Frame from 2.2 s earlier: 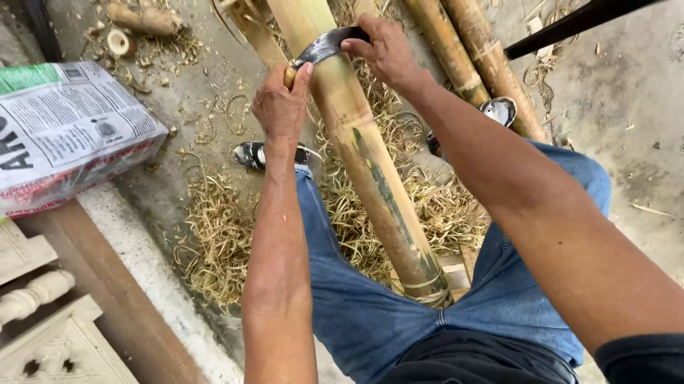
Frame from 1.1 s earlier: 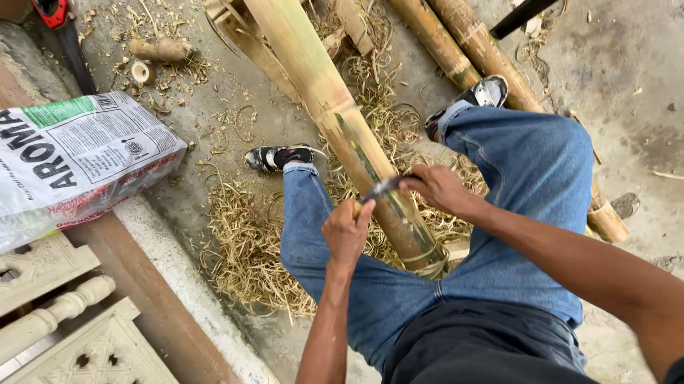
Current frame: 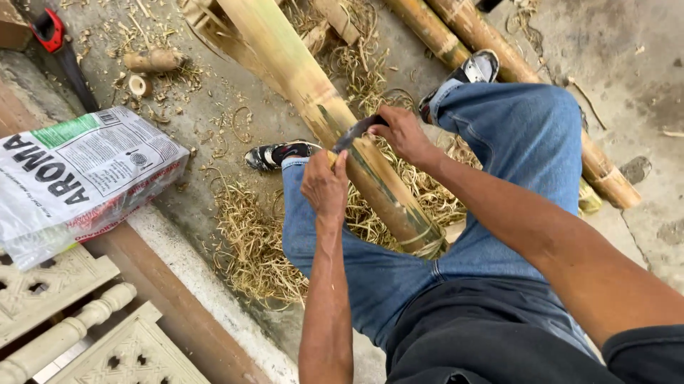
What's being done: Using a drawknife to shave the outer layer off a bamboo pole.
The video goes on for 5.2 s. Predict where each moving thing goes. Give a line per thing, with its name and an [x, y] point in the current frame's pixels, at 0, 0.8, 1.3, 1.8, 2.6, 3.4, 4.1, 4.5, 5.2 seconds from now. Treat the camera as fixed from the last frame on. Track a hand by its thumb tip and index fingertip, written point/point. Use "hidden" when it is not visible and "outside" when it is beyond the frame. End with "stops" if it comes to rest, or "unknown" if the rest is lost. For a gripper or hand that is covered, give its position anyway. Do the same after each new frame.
curved drawknife with yellow handle: [354, 131] [332, 98] [388, 164] [356, 146] [391, 193] [308, 80] [383, 186] [333, 128] [351, 147]
left hand: [344, 154]/[332, 163] [320, 115]/[306, 125] [379, 181]/[363, 184] [345, 164]/[336, 173] [382, 207]/[366, 210] [298, 92]/[288, 103] [377, 198]/[362, 201] [323, 143]/[316, 154] [343, 160]/[329, 164]
right hand: [369, 131]/[382, 129] [346, 96]/[354, 93] [404, 159]/[411, 156] [371, 142]/[379, 136] [411, 185]/[419, 183] [321, 73]/[328, 66] [402, 180]/[412, 176] [344, 124]/[358, 120] [367, 142]/[379, 141]

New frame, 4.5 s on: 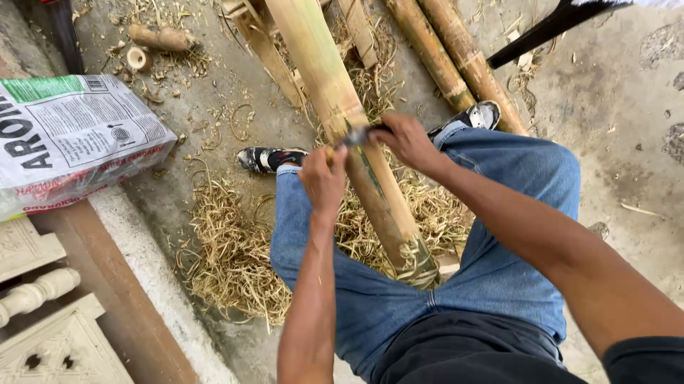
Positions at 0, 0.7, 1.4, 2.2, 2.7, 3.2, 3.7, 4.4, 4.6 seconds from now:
curved drawknife with yellow handle: [357, 135] [371, 158] [335, 83] [380, 181] [354, 138] [343, 106] [375, 176] [338, 88] [339, 95]
left hand: [344, 149]/[333, 159] [362, 170]/[345, 171] [323, 99]/[310, 99] [370, 193]/[354, 191] [343, 150]/[333, 151] [331, 118]/[319, 125] [365, 185]/[351, 187] [324, 102]/[312, 106] [325, 108]/[313, 113]
right hand: [371, 134]/[384, 133] [389, 157]/[399, 158] [352, 78]/[362, 78] [401, 181]/[413, 180] [370, 135]/[379, 133] [356, 103]/[374, 100] [394, 173]/[409, 172] [353, 87]/[367, 84] [354, 93]/[373, 87]

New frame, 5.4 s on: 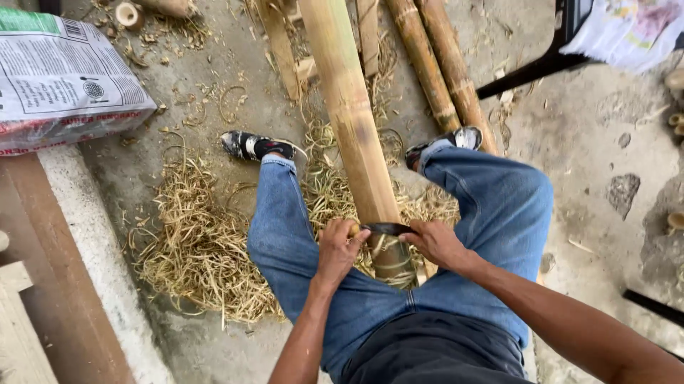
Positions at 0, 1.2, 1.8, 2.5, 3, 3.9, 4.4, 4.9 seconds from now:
curved drawknife with yellow handle: [383, 228] [379, 223] [346, 60] [376, 220] [340, 65] [365, 217] [338, 44] [361, 124]
left hand: [365, 224]/[353, 222] [363, 229]/[354, 222] [329, 73]/[312, 73] [363, 226]/[351, 223] [324, 73]/[311, 75] [348, 218]/[337, 217] [322, 54]/[306, 61] [350, 134]/[329, 131]
right hand: [401, 223]/[412, 223] [400, 224]/[410, 224] [362, 60]/[382, 61] [397, 226]/[412, 227] [358, 67]/[375, 70] [385, 222]/[403, 219] [357, 47]/[366, 50] [380, 126]/[383, 125]

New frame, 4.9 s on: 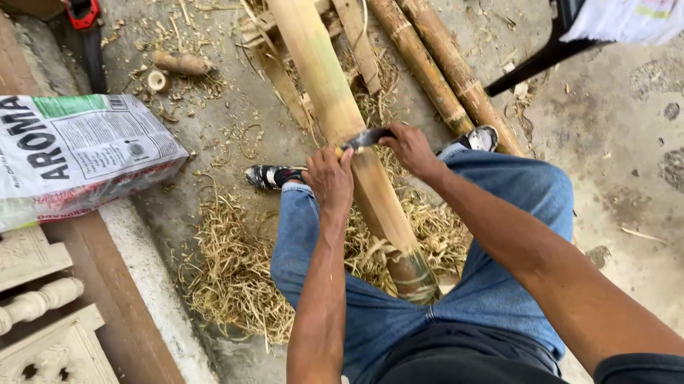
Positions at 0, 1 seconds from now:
curved drawknife with yellow handle: [363, 139] [353, 98]
left hand: [353, 151]/[334, 151] [343, 112]/[323, 115]
right hand: [381, 138]/[386, 135] [370, 100]/[372, 95]

